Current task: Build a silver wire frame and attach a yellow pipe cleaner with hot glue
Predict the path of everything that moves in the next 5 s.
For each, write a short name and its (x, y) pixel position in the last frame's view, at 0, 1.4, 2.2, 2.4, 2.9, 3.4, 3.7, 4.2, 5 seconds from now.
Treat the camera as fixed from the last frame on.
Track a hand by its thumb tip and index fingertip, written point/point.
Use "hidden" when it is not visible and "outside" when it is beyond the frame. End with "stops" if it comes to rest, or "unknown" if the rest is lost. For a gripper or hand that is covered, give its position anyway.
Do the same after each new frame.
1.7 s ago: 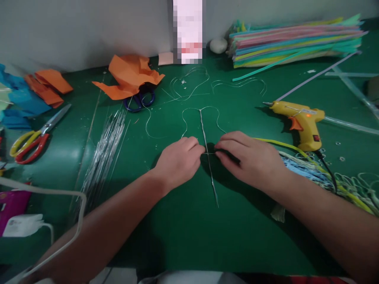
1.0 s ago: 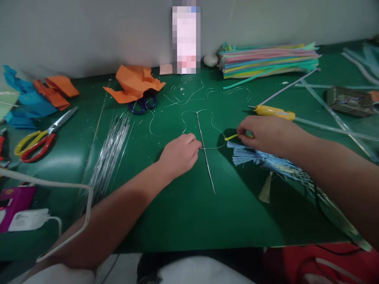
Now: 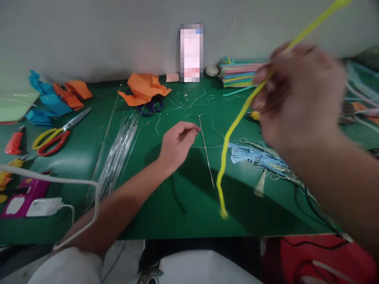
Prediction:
yellow pipe cleaner: (253, 95) (165, 135) (162, 145) (161, 146) (172, 153) (163, 159) (164, 162) (167, 164) (177, 164)
left hand: (194, 129)/(200, 132) (189, 131)/(188, 140) (182, 143)/(180, 150) (184, 145)/(181, 151) (202, 143)/(198, 146) (188, 141)/(188, 145) (191, 142)/(191, 145) (191, 139)/(190, 142) (193, 136)/(194, 139)
right hand: (256, 70)/(259, 72) (222, 135)/(222, 131) (218, 143)/(213, 142) (217, 142)/(214, 142) (222, 139)/(217, 140) (211, 159)/(216, 160) (216, 158)/(216, 159) (215, 155)/(215, 156) (206, 156)/(205, 159)

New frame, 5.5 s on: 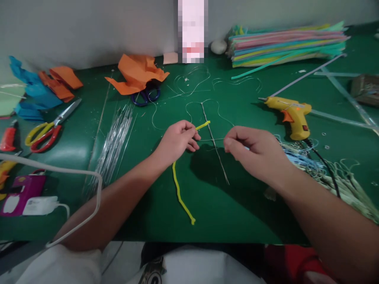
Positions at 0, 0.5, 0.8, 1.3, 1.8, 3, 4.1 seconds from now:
silver wire frame: (211, 132) (212, 133) (212, 134) (212, 134) (213, 134) (210, 125) (202, 121)
yellow pipe cleaner: (174, 164) (174, 164) (174, 164) (174, 167) (174, 171) (177, 168) (162, 167)
right hand: (224, 145)/(228, 153) (225, 152)/(222, 154) (220, 152)/(219, 153) (219, 156)/(230, 158) (224, 158)/(225, 159) (215, 139)/(212, 141) (213, 146)/(209, 132)

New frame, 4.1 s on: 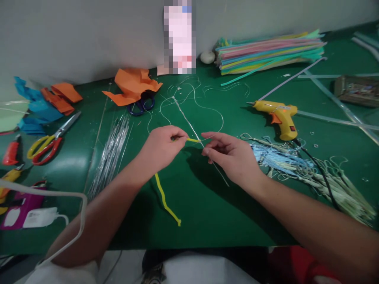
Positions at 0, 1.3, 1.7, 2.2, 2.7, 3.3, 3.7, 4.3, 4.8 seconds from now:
silver wire frame: (192, 128) (191, 124) (189, 126) (190, 126) (191, 127) (191, 128) (192, 127) (196, 127) (198, 124)
yellow pipe cleaner: (156, 174) (161, 186) (165, 189) (167, 188) (167, 188) (168, 188) (166, 186) (169, 187) (177, 187)
left hand: (185, 139)/(188, 142) (191, 141)/(193, 148) (194, 142)/(195, 150) (195, 144)/(195, 155) (195, 149)/(197, 151) (195, 148)/(195, 153) (193, 147)/(193, 153) (198, 148)/(198, 145) (192, 140)/(197, 129)
right hand: (204, 151)/(201, 137) (205, 149)/(204, 136) (202, 151)/(203, 133) (200, 152)/(201, 137) (199, 151)/(205, 145) (201, 151)/(210, 149) (201, 152)/(207, 153) stops

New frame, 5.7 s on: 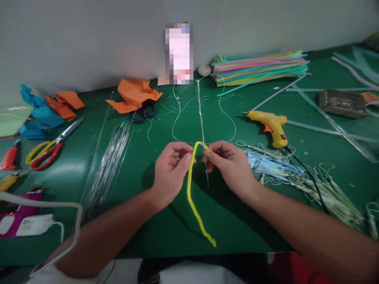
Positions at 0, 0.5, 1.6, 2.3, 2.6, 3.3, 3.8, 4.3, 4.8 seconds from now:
yellow pipe cleaner: (189, 188) (191, 183) (159, 150) (178, 157) (179, 149) (186, 149) (186, 150) (188, 151) (194, 150)
left hand: (191, 153)/(190, 150) (196, 157)/(188, 161) (181, 130)/(189, 140) (188, 150)/(196, 150) (190, 146)/(193, 147) (192, 148)/(191, 149) (190, 149)/(192, 152) (192, 149)/(194, 152) (191, 150)/(195, 155)
right hand: (202, 151)/(207, 155) (202, 152)/(209, 155) (202, 150)/(206, 155) (200, 154)/(202, 157) (200, 154)/(203, 157) (199, 157)/(200, 159) (201, 154)/(201, 157) (203, 151)/(206, 150) (205, 148)/(207, 148)

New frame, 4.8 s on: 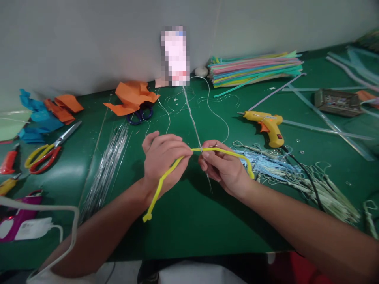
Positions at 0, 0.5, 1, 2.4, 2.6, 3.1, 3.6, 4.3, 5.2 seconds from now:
silver wire frame: (196, 131) (193, 130) (192, 131) (192, 132) (192, 132) (188, 134) (191, 137) (193, 137) (193, 135)
left hand: (188, 151)/(192, 156) (188, 156)/(196, 161) (189, 158)/(198, 163) (187, 153)/(192, 157) (187, 153)/(192, 158) (188, 152)/(192, 158) (189, 159)/(194, 162) (191, 159)/(197, 164) (189, 153)/(192, 159)
right hand: (202, 149)/(204, 148) (201, 152)/(200, 150) (206, 145)/(201, 148) (200, 152)/(198, 154) (203, 147)/(202, 148) (226, 136)/(220, 126) (222, 129)/(215, 138) (224, 127)/(217, 133) (219, 139)/(216, 123)

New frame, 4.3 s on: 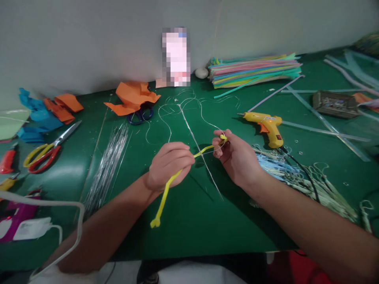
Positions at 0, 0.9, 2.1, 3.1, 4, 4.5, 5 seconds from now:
silver wire frame: (193, 137) (194, 135) (195, 143) (197, 146) (197, 145) (197, 148) (196, 151)
yellow pipe cleaner: (195, 155) (193, 152) (194, 154) (191, 149) (192, 150) (192, 154) (191, 163)
left hand: (191, 159)/(197, 164) (189, 153)/(192, 159) (190, 153)/(193, 159) (190, 151)/(190, 154) (187, 153)/(191, 153) (189, 154)/(192, 156) (196, 168)/(194, 162)
right hand: (224, 128)/(218, 134) (219, 139)/(217, 124) (219, 139)/(215, 139) (214, 144)/(209, 142) (215, 139)/(206, 135) (209, 149)/(203, 145) (208, 162)/(201, 155)

